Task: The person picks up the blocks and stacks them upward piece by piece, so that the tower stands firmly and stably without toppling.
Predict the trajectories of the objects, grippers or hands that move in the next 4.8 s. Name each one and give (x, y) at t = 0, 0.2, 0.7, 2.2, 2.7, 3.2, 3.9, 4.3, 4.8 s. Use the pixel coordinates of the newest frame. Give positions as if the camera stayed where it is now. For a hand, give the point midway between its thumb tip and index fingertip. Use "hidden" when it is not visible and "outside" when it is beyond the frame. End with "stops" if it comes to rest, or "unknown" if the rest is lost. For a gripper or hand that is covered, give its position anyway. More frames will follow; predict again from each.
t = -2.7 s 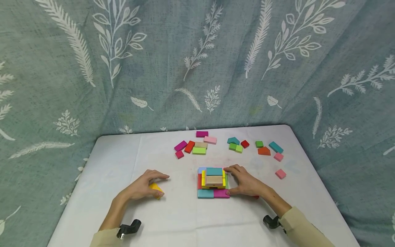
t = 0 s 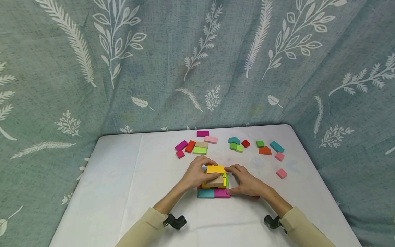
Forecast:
lime green rectangular block: (200, 150) (200, 150) (200, 150) (201, 151) (210, 171) (213, 179) stops
left hand: (210, 170) (210, 169) (192, 154) (189, 152) (197, 171) (200, 179) (206, 174) (206, 175) (202, 167)

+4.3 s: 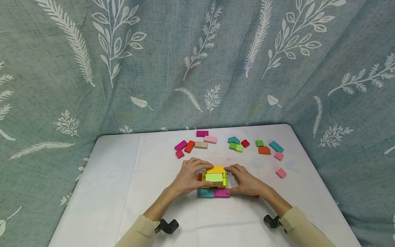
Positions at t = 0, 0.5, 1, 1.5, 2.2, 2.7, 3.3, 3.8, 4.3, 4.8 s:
red rectangular block: (189, 146) (189, 146) (189, 146) (189, 146) (205, 159) (213, 168) stops
left hand: (206, 175) (202, 167) (184, 149) (181, 147) (194, 158) (202, 167) (202, 165) (171, 146) stops

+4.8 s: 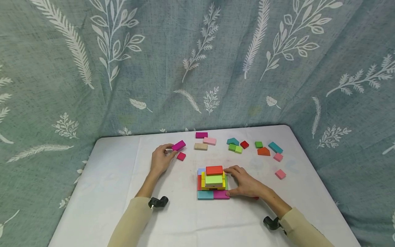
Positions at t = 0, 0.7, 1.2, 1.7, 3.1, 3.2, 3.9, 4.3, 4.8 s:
magenta rectangular block: (178, 145) (206, 165) (212, 180) stops
left hand: (168, 148) (193, 166) (198, 179) (198, 179) (185, 153) (186, 152) (189, 146) (190, 147) (194, 147)

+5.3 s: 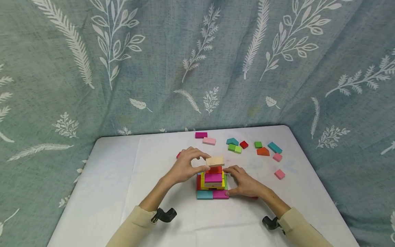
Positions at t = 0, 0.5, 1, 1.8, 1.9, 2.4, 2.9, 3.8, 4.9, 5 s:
light pink rectangular block: (209, 141) (209, 141) (209, 141) (209, 141) (209, 141) (210, 141) (210, 143) (208, 155) (214, 177) (214, 177)
left hand: (203, 163) (200, 169) (202, 169) (197, 143) (198, 141) (199, 141) (199, 144) (196, 157) (201, 179) (201, 179)

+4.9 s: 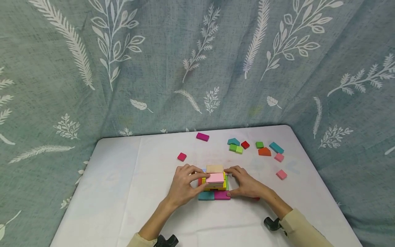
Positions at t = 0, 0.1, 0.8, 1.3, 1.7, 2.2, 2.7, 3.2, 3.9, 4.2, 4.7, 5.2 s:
hot pink square block: (182, 156) (182, 156) (182, 156) (182, 156) (182, 156) (181, 157) (190, 155) (209, 167) stops
left hand: (202, 179) (202, 179) (202, 179) (199, 178) (175, 161) (175, 158) (183, 156) (202, 167) (202, 167) (194, 169) (193, 183) unknown

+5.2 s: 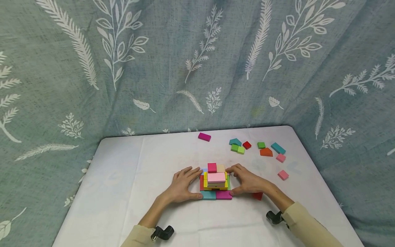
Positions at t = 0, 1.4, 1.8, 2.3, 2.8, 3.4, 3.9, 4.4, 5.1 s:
orange-red square block: (257, 196) (255, 192) (240, 171) (223, 167) stops
right hand: (219, 181) (247, 191) (233, 172) (215, 167) (212, 168) (225, 158) (235, 153) (234, 151) (229, 155)

